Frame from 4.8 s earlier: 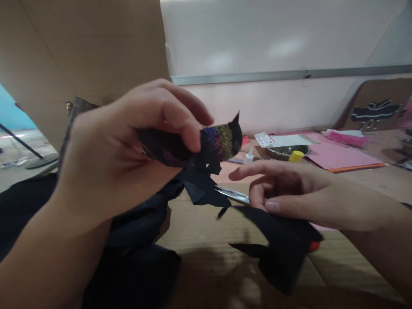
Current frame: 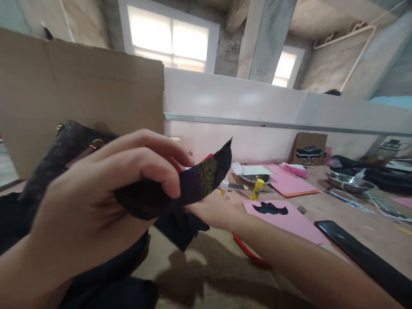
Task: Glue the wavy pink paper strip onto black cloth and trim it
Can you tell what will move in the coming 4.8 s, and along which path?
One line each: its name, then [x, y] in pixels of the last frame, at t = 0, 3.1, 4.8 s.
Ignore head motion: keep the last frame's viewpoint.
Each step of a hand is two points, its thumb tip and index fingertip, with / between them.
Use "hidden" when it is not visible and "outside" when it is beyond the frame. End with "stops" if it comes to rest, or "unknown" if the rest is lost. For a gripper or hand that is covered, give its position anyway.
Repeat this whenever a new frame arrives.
wavy pink paper strip on black cloth: [183, 185] [226, 147] [238, 150]
black cloth offcut: [182, 227] [195, 213] [195, 213]
scissors with red and yellow handles: [243, 244] [276, 179] [257, 174]
left hand: [170, 192]/[174, 200] [234, 133]/[228, 150] [246, 135]/[237, 144]
right hand: [183, 203]/[181, 199] [241, 175]/[234, 180] [246, 176]/[229, 182]

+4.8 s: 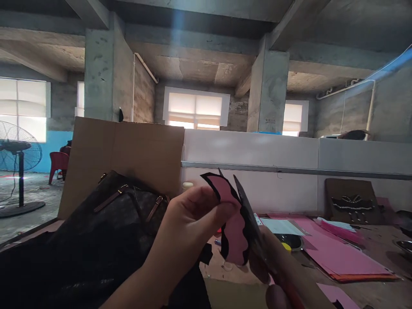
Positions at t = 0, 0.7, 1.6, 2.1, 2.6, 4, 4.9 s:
wavy pink paper strip on black cloth: [232, 216] [230, 212] [239, 204] [198, 214] [195, 227] stops
scissors with red and yellow handles: [259, 245] [267, 237] [292, 228] [259, 239] [255, 239] stops
left hand: [236, 203]/[232, 208] [231, 199]/[229, 208] [264, 236]/[267, 234] [235, 202]/[227, 208] [232, 203]/[220, 212] [230, 202]/[217, 211] [230, 201]/[221, 212]
right hand: [252, 243]/[237, 245] [253, 233]/[244, 239] [266, 242]/[259, 224] [240, 242]/[237, 244] [248, 225]/[233, 247] [227, 267]/[233, 255] [225, 276]/[231, 256]

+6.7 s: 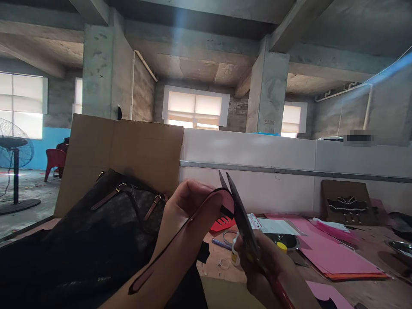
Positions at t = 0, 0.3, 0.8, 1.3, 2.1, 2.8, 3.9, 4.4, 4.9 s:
wavy pink paper strip on black cloth: [191, 221] [191, 225] [196, 187] [197, 226] [206, 230] [205, 228] [204, 184] stops
left hand: [225, 193]/[214, 199] [220, 191]/[212, 198] [217, 190]/[217, 204] [231, 198]/[214, 203] [236, 209]/[218, 204] [238, 208]/[216, 204] [224, 195]/[222, 204] stops
right hand: [231, 266]/[234, 255] [234, 279]/[232, 254] [253, 266]/[228, 249] [232, 259]/[228, 249] [243, 265]/[228, 246] [233, 255]/[229, 247] [247, 259]/[229, 243] [252, 258]/[228, 246] [245, 255]/[226, 244]

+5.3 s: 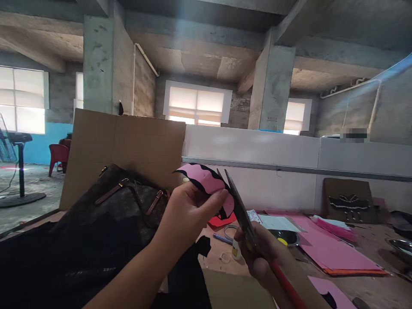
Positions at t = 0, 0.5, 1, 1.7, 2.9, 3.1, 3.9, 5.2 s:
wavy pink paper strip on black cloth: [209, 181] [215, 177] [217, 180] [219, 182] [218, 183] [217, 183] [217, 184] [217, 180]
left hand: [229, 191]/[223, 200] [225, 186]/[224, 190] [224, 190]/[223, 191] [227, 196]/[226, 199] [222, 198]/[225, 199] [222, 199]/[226, 200] [223, 199]/[222, 199] [228, 196]/[226, 198]
right hand: [254, 254]/[233, 241] [247, 247]/[232, 240] [261, 254]/[232, 245] [255, 256]/[230, 257] [250, 246]/[227, 250] [246, 265]/[227, 251] [252, 260]/[232, 256] [243, 261]/[230, 251]

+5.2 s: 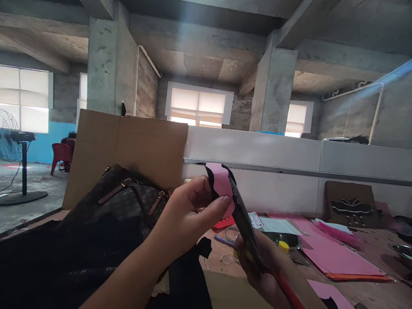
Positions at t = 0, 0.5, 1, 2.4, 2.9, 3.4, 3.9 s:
wavy pink paper strip on black cloth: [221, 182] [220, 176] [219, 177] [214, 180] stops
left hand: [232, 198]/[229, 200] [229, 195]/[227, 180] [230, 199]/[229, 178] [226, 197]/[222, 164] [223, 198]/[222, 164] stops
right hand: [245, 262]/[232, 252] [246, 261]/[233, 252] [265, 267]/[231, 250] [248, 262]/[230, 251] [236, 253]/[227, 250] [240, 257]/[230, 252] [236, 262]/[232, 252]

